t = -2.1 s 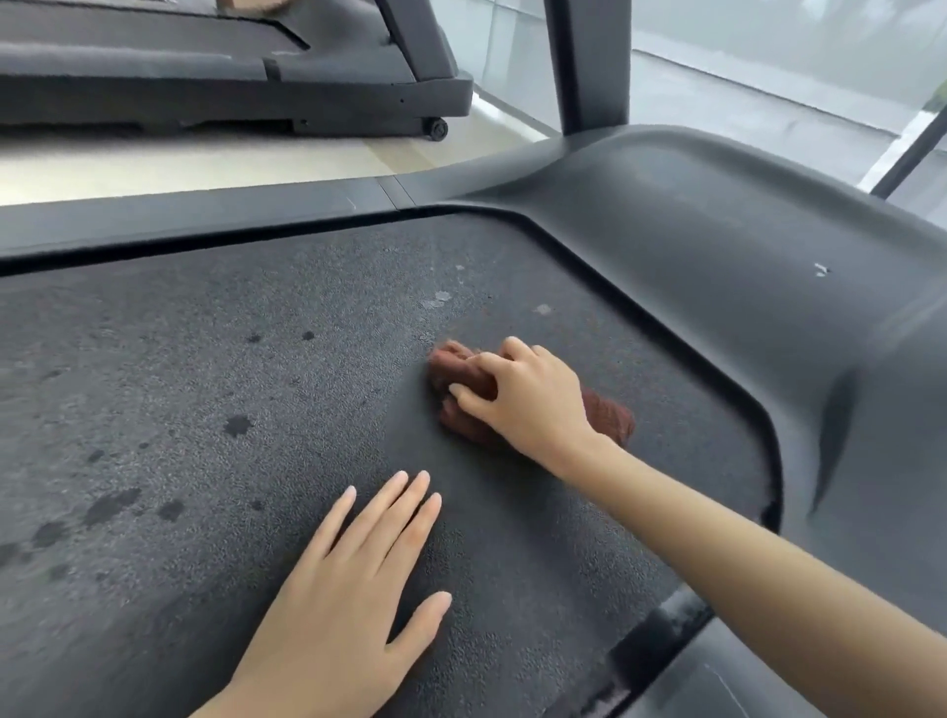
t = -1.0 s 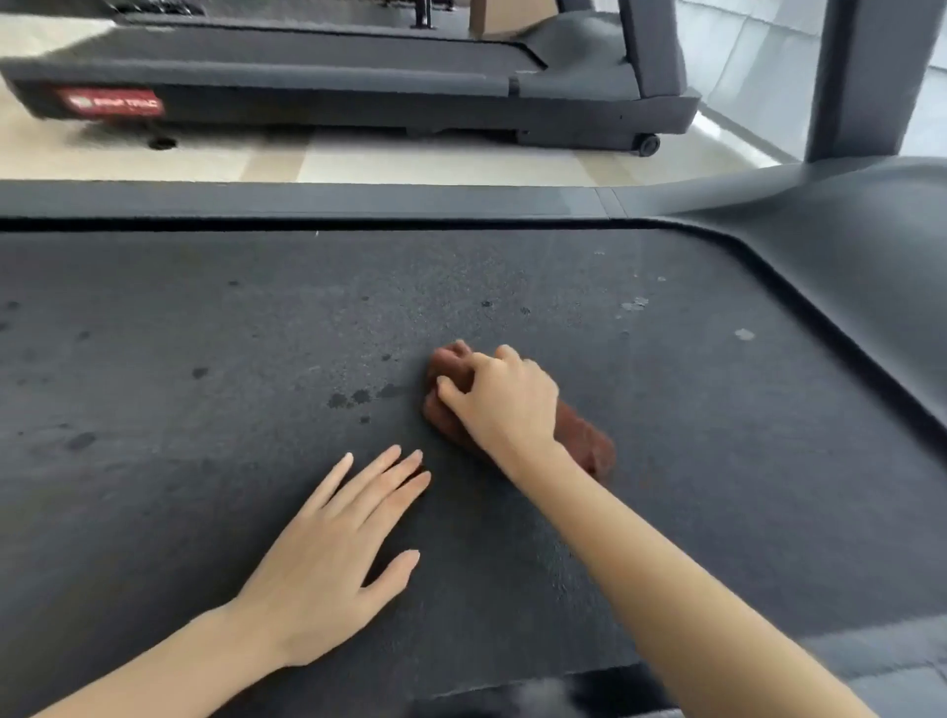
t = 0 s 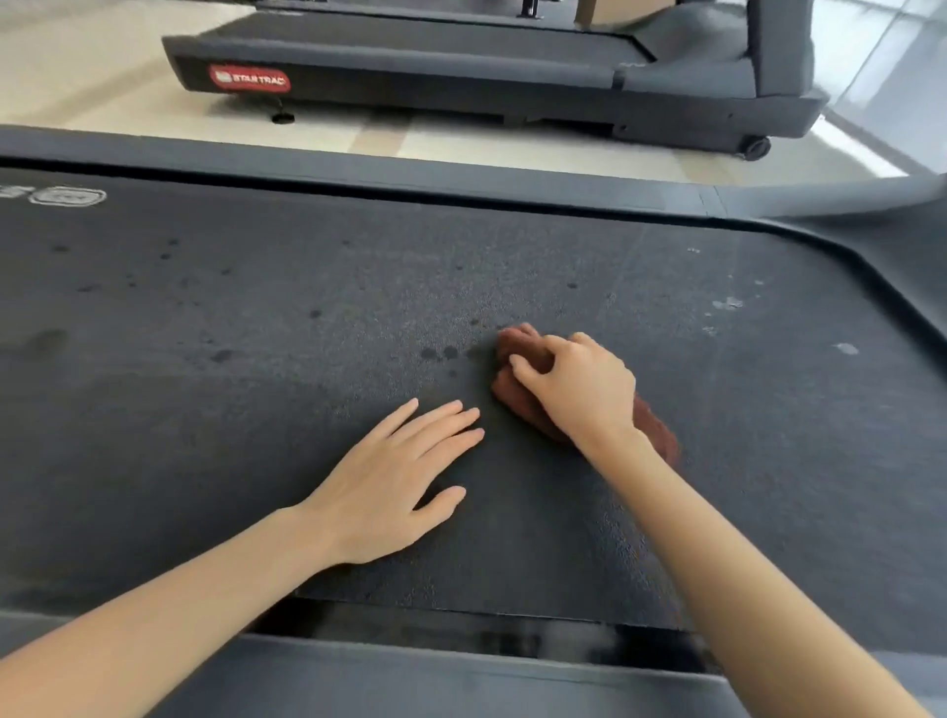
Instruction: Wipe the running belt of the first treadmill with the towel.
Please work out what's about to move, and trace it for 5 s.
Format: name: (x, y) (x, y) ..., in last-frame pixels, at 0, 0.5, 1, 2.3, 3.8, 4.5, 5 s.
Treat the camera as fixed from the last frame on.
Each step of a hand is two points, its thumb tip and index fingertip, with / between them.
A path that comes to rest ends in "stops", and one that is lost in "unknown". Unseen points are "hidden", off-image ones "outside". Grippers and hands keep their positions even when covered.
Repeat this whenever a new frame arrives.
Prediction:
brown towel: (577, 400) (493, 382) (590, 400) (84, 347) outside outside outside
left hand: (467, 484)/(484, 423) (285, 449)/(297, 391) (111, 437)/(150, 377) outside outside outside outside
right hand: (515, 353)/(532, 347) (435, 331)/(458, 327) (549, 339)/(581, 348) outside/(46, 312) outside outside/(14, 320) outside

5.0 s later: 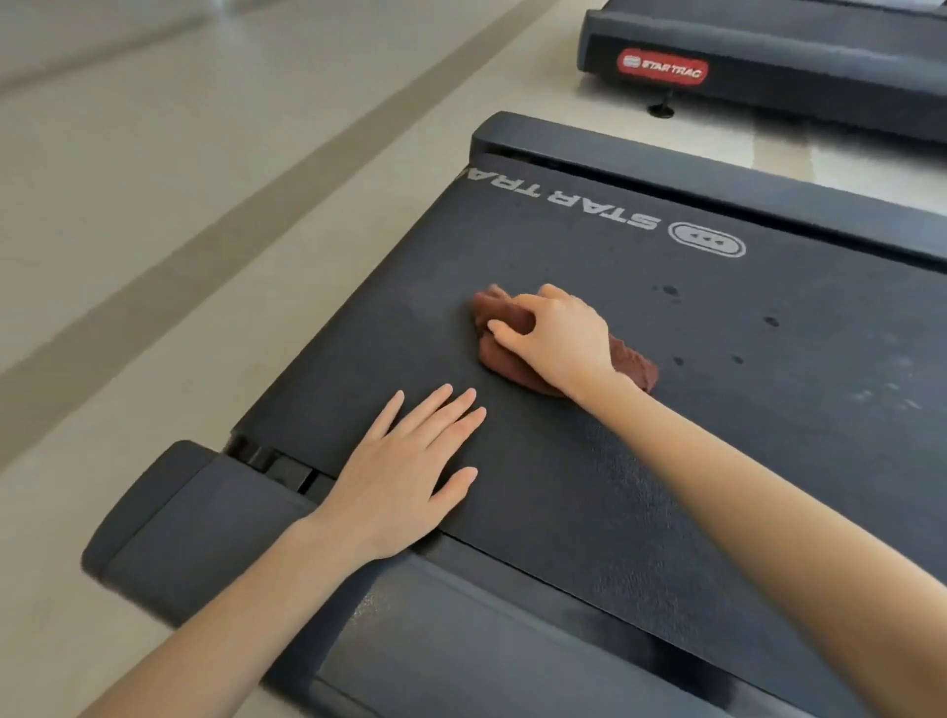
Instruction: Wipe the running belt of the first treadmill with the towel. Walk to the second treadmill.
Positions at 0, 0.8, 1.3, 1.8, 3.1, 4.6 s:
brown towel: (555, 349) (485, 320) (421, 274) (318, 389) (2, 170) hidden
left hand: (473, 461)/(484, 398) (369, 392)/(387, 357) (317, 398)/(354, 367) (150, 418)/(204, 408) outside unknown
right hand: (491, 320)/(502, 307) (419, 300)/(432, 291) (365, 245)/(381, 242) (273, 356)/(302, 355) outside unknown

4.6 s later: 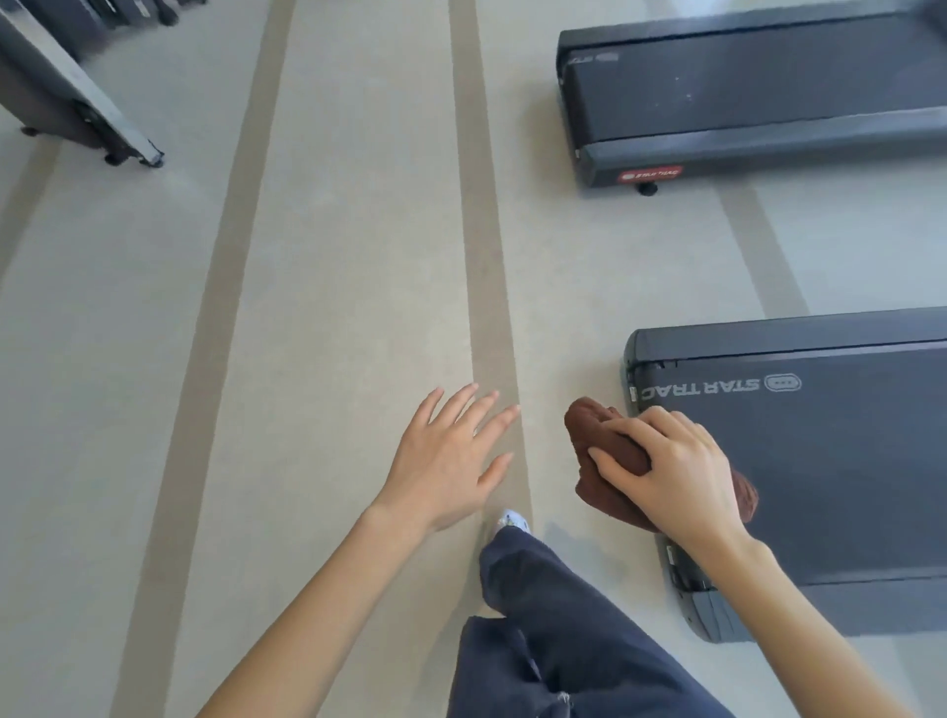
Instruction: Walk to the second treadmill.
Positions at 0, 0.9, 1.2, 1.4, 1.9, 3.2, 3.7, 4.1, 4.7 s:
brown towel: (651, 469) (717, 147) (780, 101) (844, 67) outside outside outside outside outside
left hand: (507, 448)/(514, 401) (604, 131)/(630, 114) (675, 68)/(704, 60) (740, 35)/(771, 26) outside outside outside outside outside
right hand: (600, 452)/(609, 437) (698, 120)/(707, 128) (768, 79)/(775, 82) (836, 43)/(845, 47) outside outside outside outside outside

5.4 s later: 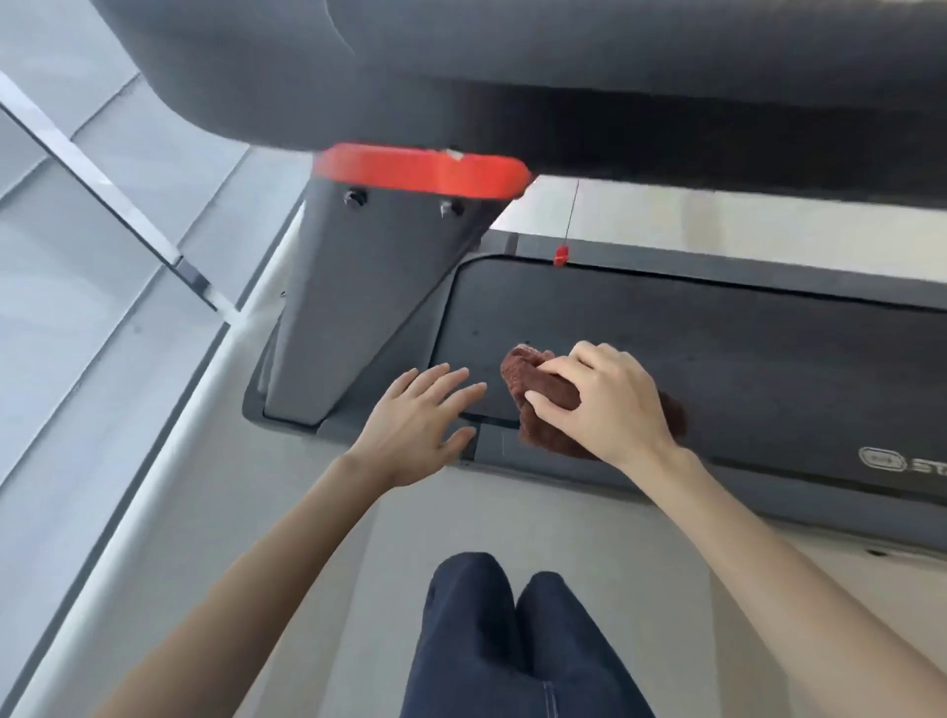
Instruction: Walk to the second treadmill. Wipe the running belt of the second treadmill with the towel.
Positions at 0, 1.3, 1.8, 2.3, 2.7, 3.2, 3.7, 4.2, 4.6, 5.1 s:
brown towel: (583, 404) (528, 425) (524, 415) (493, 350) (493, 359) (494, 360) (482, 404) (530, 393) (515, 391) (545, 398)
left hand: (471, 426)/(481, 379) (471, 417)/(471, 399) (472, 404)/(459, 381) (472, 401)/(459, 380) (472, 403)/(459, 384) (442, 413)/(440, 397) (437, 408)/(428, 389) (483, 412)/(484, 393) (502, 395)/(500, 374) (499, 393)/(498, 373)
right hand: (536, 389)/(545, 378) (502, 417)/(508, 412) (499, 404)/(506, 406) (467, 342)/(473, 338) (465, 362)/(475, 351) (469, 356)/(478, 351) (459, 407)/(465, 404) (515, 396)/(529, 376) (518, 406)/(507, 390) (537, 421)/(535, 395)

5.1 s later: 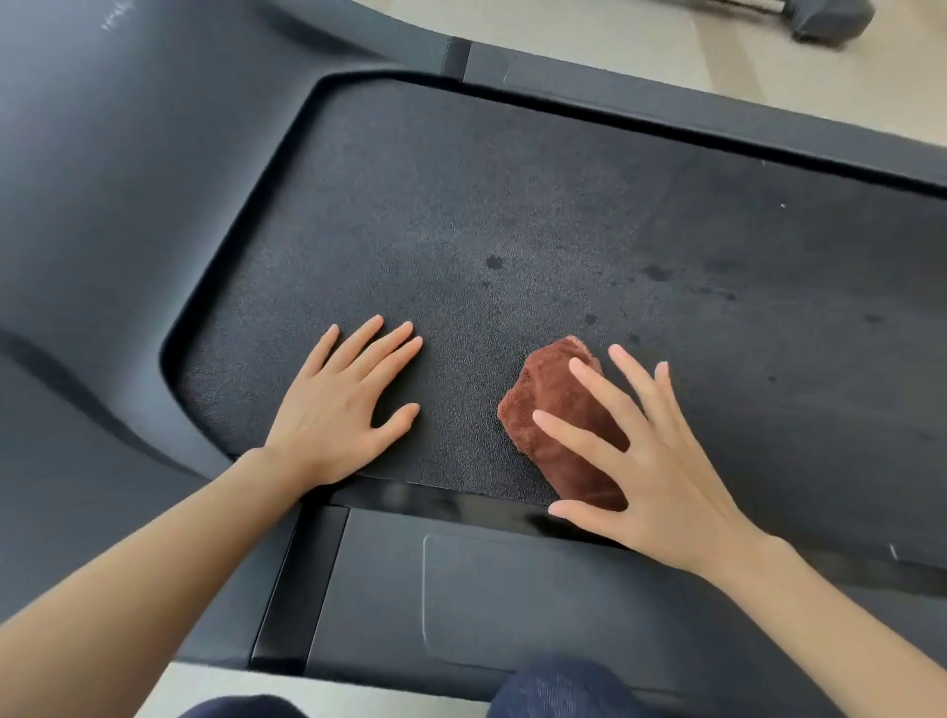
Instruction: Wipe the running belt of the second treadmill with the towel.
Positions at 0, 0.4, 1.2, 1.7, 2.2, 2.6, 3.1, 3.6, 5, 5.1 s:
brown towel: (570, 422) (512, 283) (530, 311) (587, 288) (637, 423) (672, 393) (653, 261) (798, 473) (798, 352) (786, 305)
left hand: (416, 403)/(416, 340) (412, 398)/(415, 340) (407, 396)/(419, 341) (403, 397)/(418, 342) (421, 397)/(423, 338) (593, 340)/(587, 286) (598, 342)/(589, 289) (625, 368)/(616, 321) (686, 369)/(672, 310) (682, 369)/(671, 313)
right hand: (544, 499)/(534, 411) (464, 253)/(471, 237) (485, 268)/(497, 265) (556, 246)/(566, 239) (598, 369)/(602, 362) (640, 348)/(647, 338) (638, 219)/(646, 212) (758, 438)/(755, 428) (778, 306)/(776, 291) (767, 264)/(764, 252)

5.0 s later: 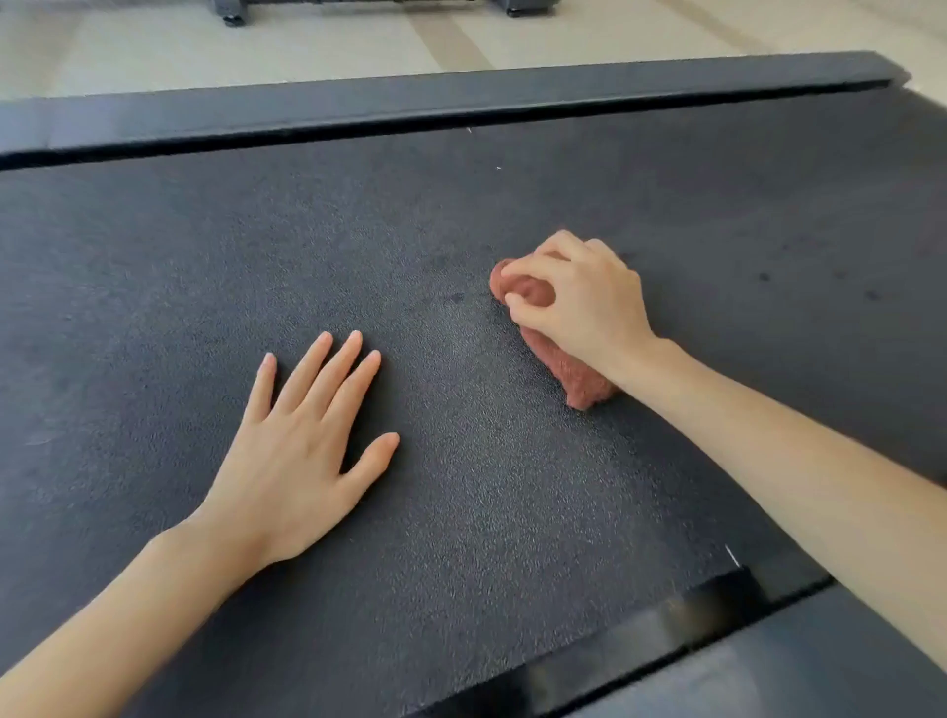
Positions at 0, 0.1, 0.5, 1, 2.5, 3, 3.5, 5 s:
brown towel: (559, 329) (535, 275) (572, 417) (603, 435) (708, 379) (750, 374) (776, 422) (709, 247)
left hand: (393, 433)/(374, 348) (393, 431)/(376, 351) (396, 430)/(377, 347) (434, 387)/(402, 340) (592, 368)/(573, 339) (610, 397)/(568, 345) (660, 380)/(629, 302) (708, 371)/(667, 324)
right hand: (508, 288)/(502, 269) (486, 240)/(481, 226) (518, 433)/(499, 420) (545, 426)/(537, 411) (658, 344)/(652, 332) (713, 317)/(719, 306) (733, 359)/(737, 341) (685, 201)/(673, 194)

